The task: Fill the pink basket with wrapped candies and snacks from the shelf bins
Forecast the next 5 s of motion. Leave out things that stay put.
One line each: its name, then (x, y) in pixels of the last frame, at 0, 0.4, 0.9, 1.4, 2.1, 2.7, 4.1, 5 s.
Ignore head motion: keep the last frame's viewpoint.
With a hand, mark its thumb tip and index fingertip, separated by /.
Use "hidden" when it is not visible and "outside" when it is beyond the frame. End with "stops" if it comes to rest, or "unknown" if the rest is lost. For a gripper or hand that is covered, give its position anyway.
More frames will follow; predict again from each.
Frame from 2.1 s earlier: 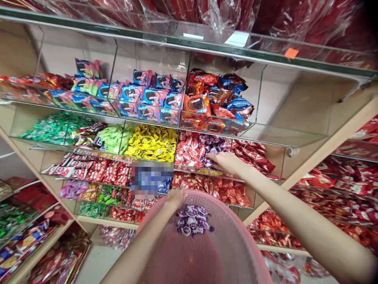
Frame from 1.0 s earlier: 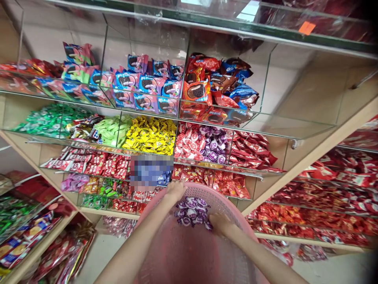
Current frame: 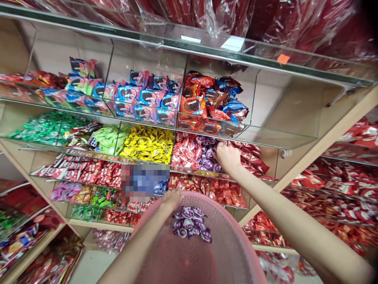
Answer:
pink plastic basket: (195, 246) (195, 250) (195, 255) (193, 256) (194, 247) (195, 250) (195, 253) (194, 245)
purple and white wrapped candy: (216, 151) (215, 152) (208, 221) (203, 226) hidden hidden hidden hidden
purple and white wrapped candy: hidden hidden hidden hidden hidden (206, 157) (202, 217) hidden
right hand: (215, 151)/(221, 149) (217, 151)/(222, 150) (206, 224)/(204, 220) (209, 233)/(205, 224) (209, 195)/(210, 189) (208, 154)/(211, 154) (211, 221)/(205, 217) (210, 210)/(208, 207)

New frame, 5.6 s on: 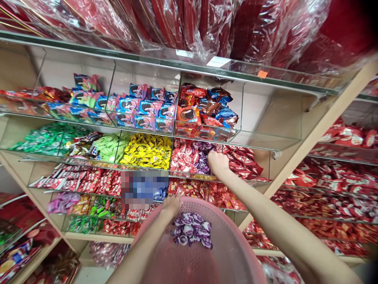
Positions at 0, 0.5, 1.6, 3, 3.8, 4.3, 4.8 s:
pink plastic basket: (196, 248) (197, 257) (195, 254) (196, 249) (196, 253) (197, 257) (195, 254)
purple and white wrapped candy: hidden (209, 157) (187, 213) hidden hidden hidden hidden
purple and white wrapped candy: hidden hidden hidden hidden (209, 159) (200, 200) (192, 211)
right hand: (213, 157)/(213, 157) (211, 158)/(213, 158) (189, 216)/(187, 208) (205, 167)/(209, 166) (205, 168)/(209, 164) (201, 204)/(204, 200) (195, 212)/(195, 207)

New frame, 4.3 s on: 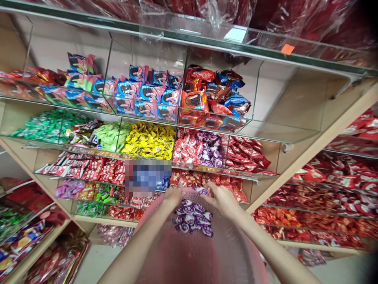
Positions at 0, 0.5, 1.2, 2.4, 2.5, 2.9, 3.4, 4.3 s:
pink plastic basket: (197, 244) (195, 241) (197, 235) (197, 234) (197, 236) (197, 240) (197, 242) (194, 240)
purple and white wrapped candy: (202, 191) (194, 201) hidden hidden hidden hidden hidden hidden
purple and white wrapped candy: hidden hidden hidden hidden (205, 138) (204, 166) (209, 207) (205, 208)
right hand: (204, 195)/(206, 191) (196, 202)/(196, 198) (208, 156)/(208, 154) (207, 138)/(205, 136) (207, 138)/(206, 135) (205, 173)/(208, 163) (211, 210)/(213, 208) (209, 206)/(209, 206)

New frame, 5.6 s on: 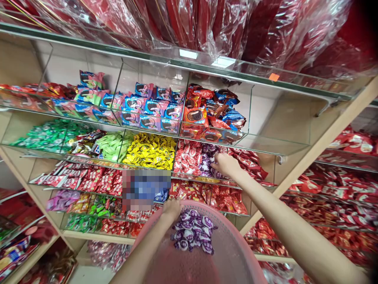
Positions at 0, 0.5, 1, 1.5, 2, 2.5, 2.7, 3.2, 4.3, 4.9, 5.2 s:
pink plastic basket: (196, 250) (196, 251) (196, 255) (197, 259) (197, 260) (197, 262) (197, 263) (198, 268) (197, 268) (197, 262) (198, 263)
purple and white wrapped candy: hidden hidden hidden hidden hidden (210, 166) (209, 164) (203, 226) (196, 249) hidden hidden
right hand: (213, 164)/(215, 160) (216, 168)/(218, 168) (212, 169)/(213, 169) (213, 170)/(214, 169) (211, 170)/(213, 166) (209, 169)/(211, 164) (209, 167)/(212, 162) (203, 235)/(203, 234) (204, 249)/(200, 244) (214, 166)/(217, 165) (211, 165)/(213, 165)

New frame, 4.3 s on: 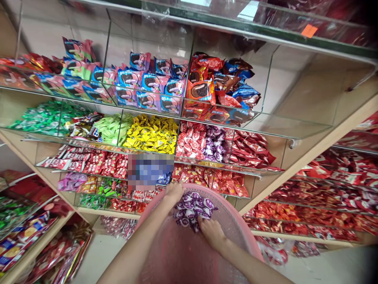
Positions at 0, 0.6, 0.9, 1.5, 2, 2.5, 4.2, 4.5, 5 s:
purple and white wrapped candy: hidden hidden hidden (214, 144) (219, 159) (186, 230) hidden hidden hidden
right hand: (205, 226)/(200, 222) (218, 150)/(220, 149) (215, 149)/(216, 149) (216, 147)/(217, 148) (216, 163)/(220, 163) (189, 235)/(190, 230) (215, 152)/(215, 151) stops

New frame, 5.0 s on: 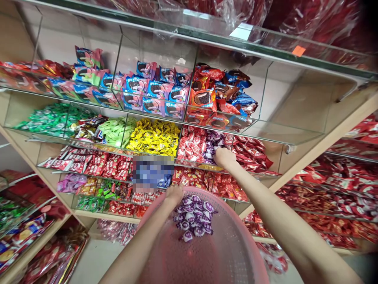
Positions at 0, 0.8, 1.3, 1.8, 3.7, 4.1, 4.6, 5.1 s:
pink plastic basket: (198, 243) (198, 243) (197, 243) (198, 241) (198, 233) (199, 239) stops
purple and white wrapped candy: (215, 156) (214, 160) (194, 222) (191, 222) hidden hidden hidden hidden
purple and white wrapped candy: hidden hidden hidden hidden hidden (215, 138) (199, 208) (198, 210)
right hand: (215, 155)/(217, 153) (212, 167)/(218, 167) (196, 229)/(197, 224) (194, 228)/(194, 218) unknown

